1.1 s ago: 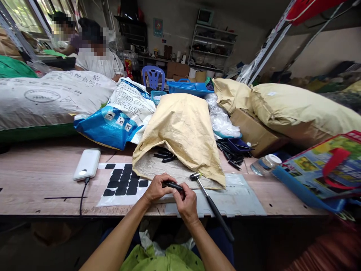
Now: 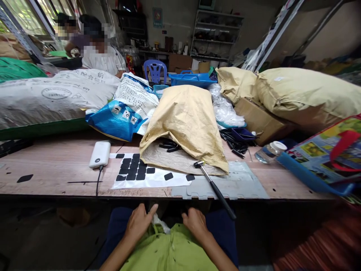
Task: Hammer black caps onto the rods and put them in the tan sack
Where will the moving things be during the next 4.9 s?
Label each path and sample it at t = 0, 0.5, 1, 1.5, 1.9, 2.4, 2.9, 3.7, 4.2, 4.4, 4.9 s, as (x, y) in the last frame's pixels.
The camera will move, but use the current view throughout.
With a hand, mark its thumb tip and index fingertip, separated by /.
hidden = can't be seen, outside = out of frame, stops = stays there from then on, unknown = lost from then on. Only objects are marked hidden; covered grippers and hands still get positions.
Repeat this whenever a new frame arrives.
small mallet with black handle: (215, 189) (215, 189) (215, 187) (216, 189) (212, 199) (204, 198) (203, 198) (199, 197) (208, 193) (213, 192) (214, 196)
black plastic rod: hidden hidden hidden hidden (185, 174) (182, 176) (181, 176) (181, 176) (181, 173) (179, 169) (170, 166)
left hand: (154, 206)/(148, 214) (144, 202)/(141, 208) (159, 190)/(158, 197) (172, 153)/(171, 152) (182, 176)/(183, 173) (181, 179)/(181, 176) (181, 179)/(182, 175) (181, 179)/(182, 175) (180, 175)/(182, 174) (177, 168)/(180, 168) (172, 167)/(173, 167)
right hand: (184, 211)/(184, 212) (186, 218)/(182, 212) (208, 195)/(204, 188) (213, 185)/(213, 182) (212, 201)/(211, 190) (204, 202)/(204, 190) (204, 201)/(203, 188) (197, 198)/(194, 186) (207, 194)/(204, 183) (213, 194)/(210, 184) (191, 187)/(189, 179)

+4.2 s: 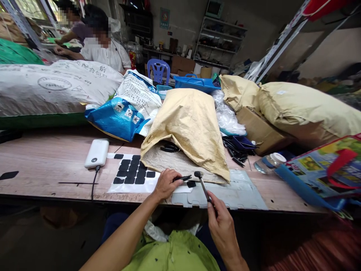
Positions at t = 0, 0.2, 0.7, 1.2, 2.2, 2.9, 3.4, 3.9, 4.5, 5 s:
small mallet with black handle: (210, 202) (214, 201) (217, 207) (217, 207) (217, 207) (217, 207) (217, 207) (216, 208) (203, 212) (202, 210)
black plastic rod: (182, 178) (181, 174) (173, 172) (182, 191) (177, 225) hidden hidden hidden hidden hidden
black plastic rod: hidden hidden hidden hidden hidden hidden (169, 156) (182, 184) stops
left hand: (182, 180)/(183, 179) (179, 174)/(181, 174) (176, 174)/(176, 173) (183, 192)/(184, 191) (178, 223)/(177, 225) (170, 171)/(170, 169) (171, 160)/(170, 158) (182, 187)/(183, 183) stops
right hand: (209, 203)/(206, 191) (214, 203)/(211, 192) (193, 195)/(192, 187) (186, 202)/(186, 205) (178, 235)/(181, 240) (181, 224)/(182, 226) (187, 226)/(184, 226) (212, 203)/(210, 199) (199, 206)/(197, 190) (198, 204)/(195, 188)

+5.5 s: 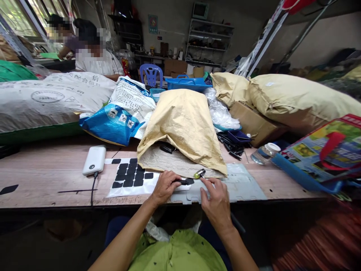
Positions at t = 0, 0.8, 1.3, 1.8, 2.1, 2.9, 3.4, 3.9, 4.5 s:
black plastic rod: (180, 181) (183, 187) (183, 190) (184, 191) (182, 190) (183, 192) hidden hidden hidden
black plastic rod: hidden hidden hidden hidden hidden hidden hidden (166, 147) (179, 178)
left hand: (179, 182)/(182, 181) (181, 186)/(184, 186) (182, 187)/(184, 188) (181, 188)/(183, 192) (180, 187)/(182, 191) (180, 184)/(178, 195) (179, 172)/(180, 170) (170, 149)/(165, 151) (176, 180)/(177, 179)
right hand: (203, 188)/(199, 178) (187, 190)/(183, 186) (184, 191)/(185, 193) (183, 194)/(185, 196) (182, 191)/(184, 196) (181, 195)/(182, 196) (183, 220)/(183, 218) (186, 223)/(182, 225) (216, 195)/(214, 193)

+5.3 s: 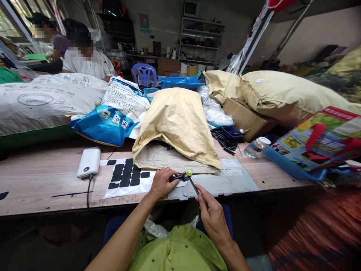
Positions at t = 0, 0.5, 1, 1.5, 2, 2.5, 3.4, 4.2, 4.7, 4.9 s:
small mallet with black handle: (201, 199) (198, 196) (213, 190) (218, 193) stops
left hand: (178, 180)/(178, 177) (177, 180)/(178, 177) (178, 180)/(178, 177) (179, 181)/(181, 179) (178, 179)/(179, 184) (178, 179)/(176, 186) (180, 186)/(180, 182) (176, 179)/(179, 180) (175, 177)/(178, 176) (175, 177)/(178, 177)
right hand: (200, 196)/(195, 185) (196, 194)/(190, 182) (212, 187)/(208, 178) (187, 185)/(184, 175) (180, 186)/(183, 186) (179, 185)/(181, 186) (179, 187)/(180, 185) (179, 183)/(181, 185) (182, 180)/(183, 184) (182, 180)/(183, 185)

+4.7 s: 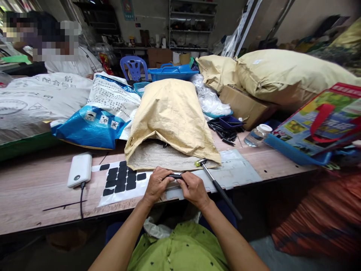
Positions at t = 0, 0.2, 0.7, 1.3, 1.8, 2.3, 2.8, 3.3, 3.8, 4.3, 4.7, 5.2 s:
small mallet with black handle: (219, 187) (219, 187) (219, 187) (219, 187) (219, 187) (219, 187) (219, 187) (219, 187) (218, 183) (191, 181) (185, 184) (209, 179)
black plastic rod: (175, 176) (175, 176) (175, 176) (174, 177) (180, 223) hidden hidden hidden hidden hidden hidden hidden
left hand: (172, 176)/(176, 175) (173, 176)/(175, 176) (172, 176)/(175, 173) (173, 178)/(174, 176) (180, 223)/(182, 218) (184, 221)/(182, 220) (166, 141)/(165, 141) (170, 166)/(170, 162) (172, 169)/(172, 166) (172, 169)/(172, 165) (172, 169)/(172, 166) (170, 167)/(172, 164)
right hand: (180, 179)/(181, 183) (180, 179)/(181, 184) (179, 182)/(179, 177) (181, 183)/(179, 177) (192, 175)/(190, 168) (191, 176)/(189, 171) (190, 175)/(187, 173) (190, 174)/(188, 172) (211, 176)/(209, 175) (188, 175)/(183, 167) (183, 177)/(177, 169) (201, 171)/(198, 166)

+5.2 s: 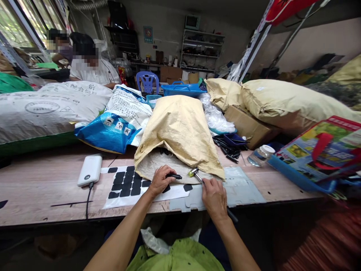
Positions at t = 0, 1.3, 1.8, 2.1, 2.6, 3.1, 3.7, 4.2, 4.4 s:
black plastic rod: (174, 176) (177, 181) (177, 180) (177, 180) (179, 180) (178, 183) (177, 184) (186, 218) hidden
left hand: (174, 177)/(176, 175) (175, 180)/(176, 180) (173, 179)/(176, 179) (175, 179)/(177, 178) (175, 176)/(170, 186) (175, 177)/(169, 187) (176, 178)/(169, 187) (183, 212)/(184, 215) (180, 230)/(179, 233)
right hand: (205, 184)/(201, 179) (178, 183)/(181, 186) (176, 182)/(179, 183) (176, 183)/(179, 181) (178, 184)/(179, 180) (175, 186)/(178, 185) (175, 188)/(179, 188) (186, 183)/(184, 176) (185, 182)/(183, 178)

